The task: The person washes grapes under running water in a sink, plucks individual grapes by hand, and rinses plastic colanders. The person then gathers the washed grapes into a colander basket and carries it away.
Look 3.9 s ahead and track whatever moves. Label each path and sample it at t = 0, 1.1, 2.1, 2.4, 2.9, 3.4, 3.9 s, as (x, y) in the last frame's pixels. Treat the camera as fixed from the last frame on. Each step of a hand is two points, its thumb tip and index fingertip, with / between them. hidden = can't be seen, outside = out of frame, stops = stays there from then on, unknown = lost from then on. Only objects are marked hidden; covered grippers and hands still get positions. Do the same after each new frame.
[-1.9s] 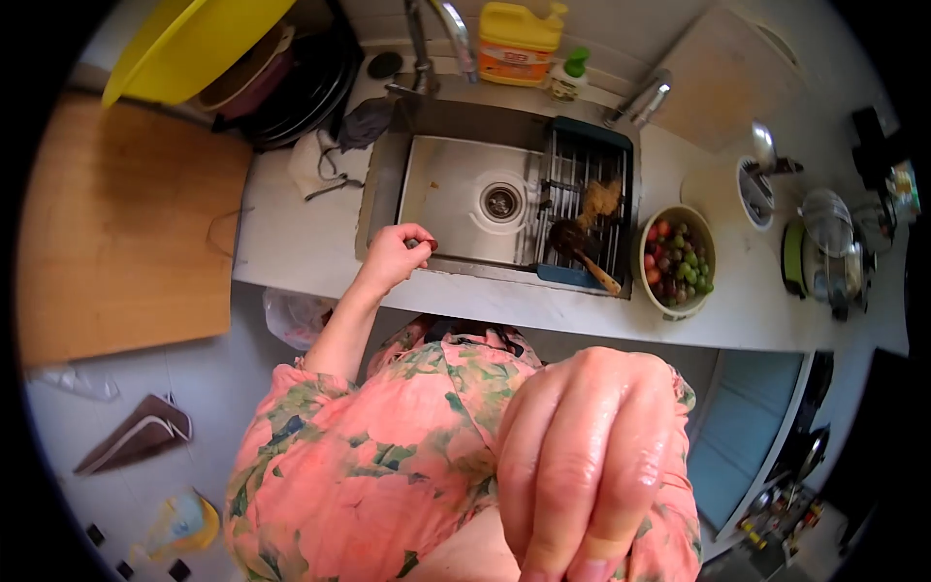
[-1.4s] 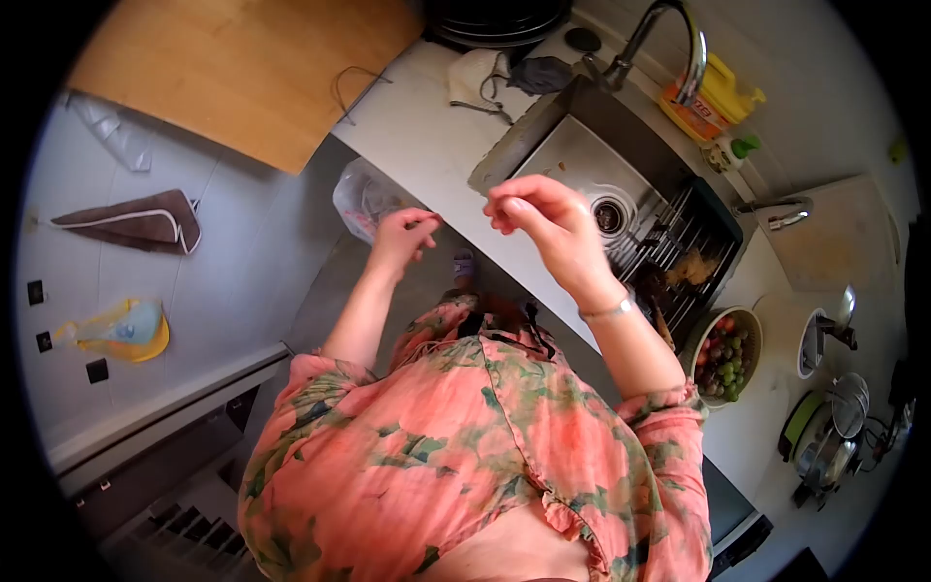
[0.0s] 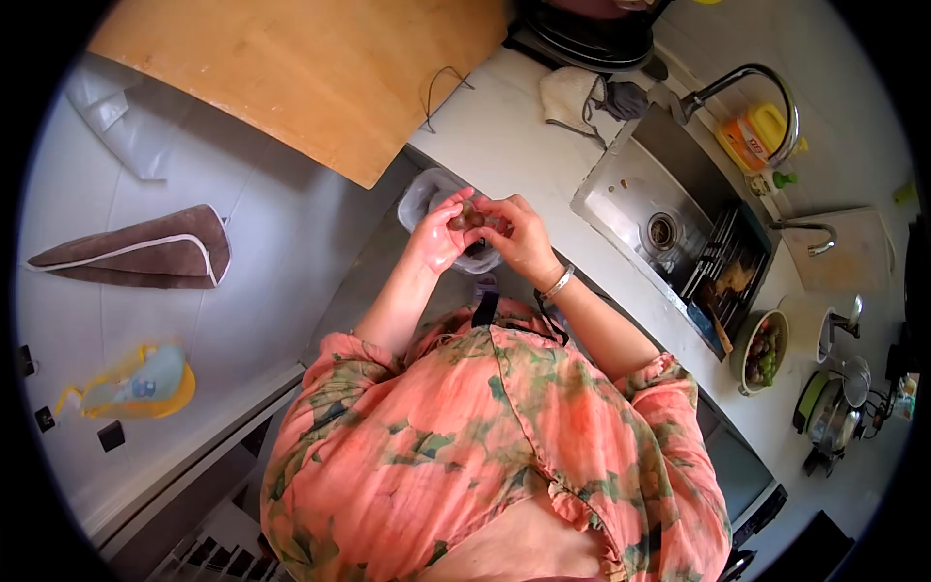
cream colander of grapes: (762, 351) (762, 351) (762, 351) (763, 352) (766, 350) (718, 235) (716, 201)
small handful of grape scraps: (474, 220) (543, 236) hidden hidden hidden hidden hidden
left hand: (456, 206)/(470, 191) (562, 245)/(562, 232) (773, 343)/(770, 336) (773, 333)/(778, 317) (760, 348)/(764, 330) (686, 114)/(688, 93) (703, 180)/(690, 181)
right hand: (486, 231)/(484, 210) (563, 232)/(551, 232) (735, 392)/(735, 389) (748, 397)/(745, 399) (754, 385)/(751, 378) (733, 286)/(730, 274) (728, 245)/(728, 237)

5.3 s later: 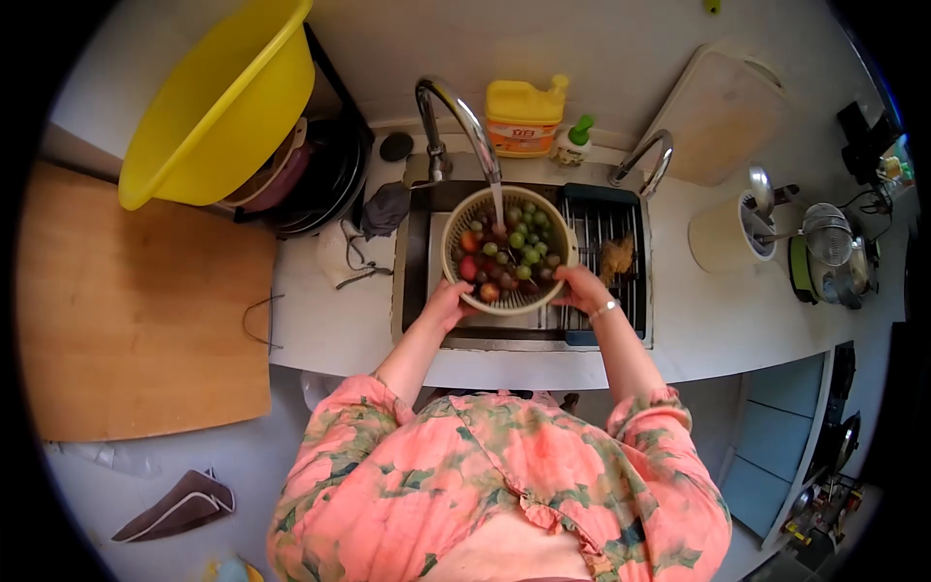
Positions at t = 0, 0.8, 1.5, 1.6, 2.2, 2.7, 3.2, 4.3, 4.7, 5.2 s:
cream colander of grapes: (505, 249) (459, 262) (492, 232) (490, 223) (516, 248) (499, 242) (541, 232) (517, 240) (511, 268) (459, 359)
left hand: (472, 287)/(473, 267) (429, 309)/(429, 286) (459, 264)/(457, 241) (453, 263)/(451, 245) (471, 280)/(468, 253) (459, 279)/(459, 257) (497, 246)/(500, 231) (424, 188)/(427, 187) (460, 253)/(461, 243) (404, 371)/(401, 350)
right hand: (554, 273)/(547, 265) (511, 275)/(504, 266) (541, 254)/(540, 241) (534, 245)/(535, 240) (556, 279)/(556, 270) (539, 272)/(543, 254) (583, 267)/(586, 250) (554, 284)/(558, 261) (551, 309)/(555, 285) (511, 372)/(507, 348)

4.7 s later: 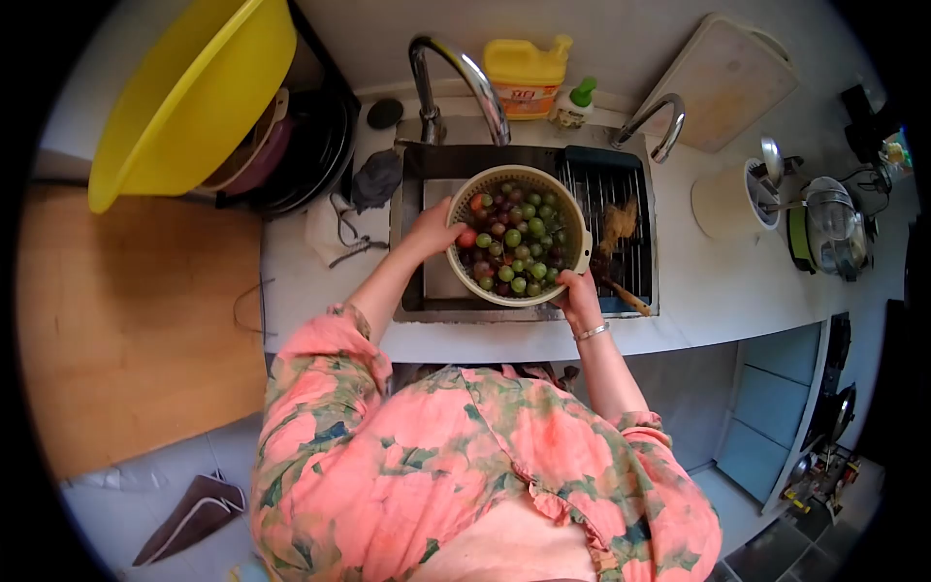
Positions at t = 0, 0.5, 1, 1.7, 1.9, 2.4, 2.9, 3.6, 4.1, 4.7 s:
cream colander of grapes: (516, 236) (465, 331) (457, 347) (458, 341) (460, 313) (475, 242) (461, 208) (470, 196) (457, 192) (460, 200)
green plastic basin: hidden hidden hidden hidden (458, 344) (458, 344) (459, 336) (581, 262) (551, 257) (644, 222)
left hand: (461, 222)/(461, 211) (408, 350)/(403, 328) (395, 356)/(384, 347) (402, 342)/(393, 332) (391, 322)/(384, 309) (410, 250)/(422, 226) (404, 232)/(413, 213) (419, 226)/(425, 205) (405, 226)/(414, 206) (405, 232)/(419, 209)
right hand: (559, 277)/(561, 252) (520, 344)/(514, 319) (511, 329)/(526, 317) (525, 326)/(536, 318) (543, 287)/(549, 279) (561, 225)/(570, 213) (502, 374)/(501, 353) (619, 292)/(628, 272) (569, 256)/(597, 223) (645, 262)/(693, 229)

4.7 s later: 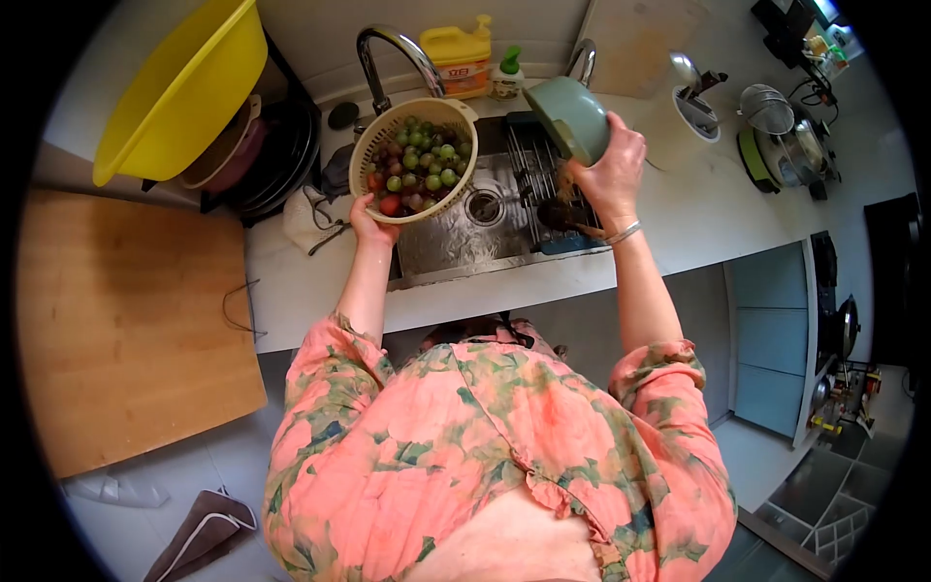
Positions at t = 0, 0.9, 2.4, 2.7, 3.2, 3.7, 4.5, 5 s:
cream colander of grapes: (415, 160) (402, 157) (448, 194) (456, 203) (455, 216) (463, 235) (468, 246) (467, 233)
green plastic basin: (567, 121) (668, 167) (496, 195) (485, 202) (482, 214) hidden hidden hidden
left hand: (370, 192)/(381, 177) (359, 185)/(367, 172) (388, 206)/(404, 194) (397, 207)/(414, 198) (394, 214)/(413, 206) (411, 225)/(425, 221) (424, 219)/(412, 220) (413, 223)/(409, 216)
right hand: (581, 159)/(612, 116) (695, 210)/(724, 199) (536, 196)/(547, 194) (536, 202)/(537, 199) (536, 214)/(537, 208) (541, 242)/(517, 238) (515, 259)/(510, 264) (507, 250)/(506, 250)

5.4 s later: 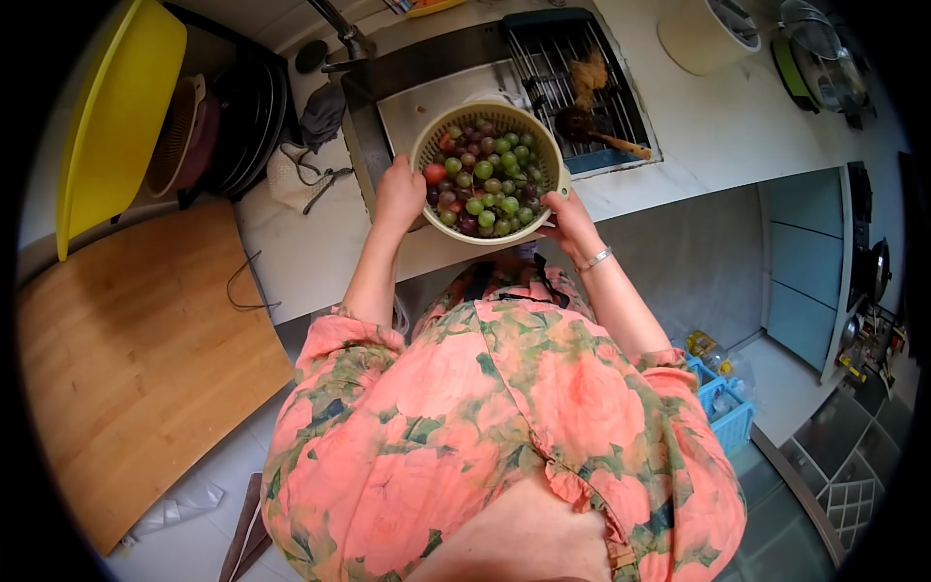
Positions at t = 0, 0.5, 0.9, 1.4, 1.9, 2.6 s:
cream colander of grapes: (487, 173) (512, 177) (523, 182) (547, 198) (618, 273) (664, 403)
left hand: (415, 169)/(411, 162) (445, 159)/(439, 149) (450, 155)/(449, 146) (422, 125)/(428, 115) (490, 194)/(486, 166) (656, 316)/(671, 295)
right hand: (544, 197)/(544, 181) (569, 210)/(554, 202) (579, 226)/(565, 213) (602, 252)/(587, 233) (647, 328)/(642, 306) (642, 447)/(647, 436)

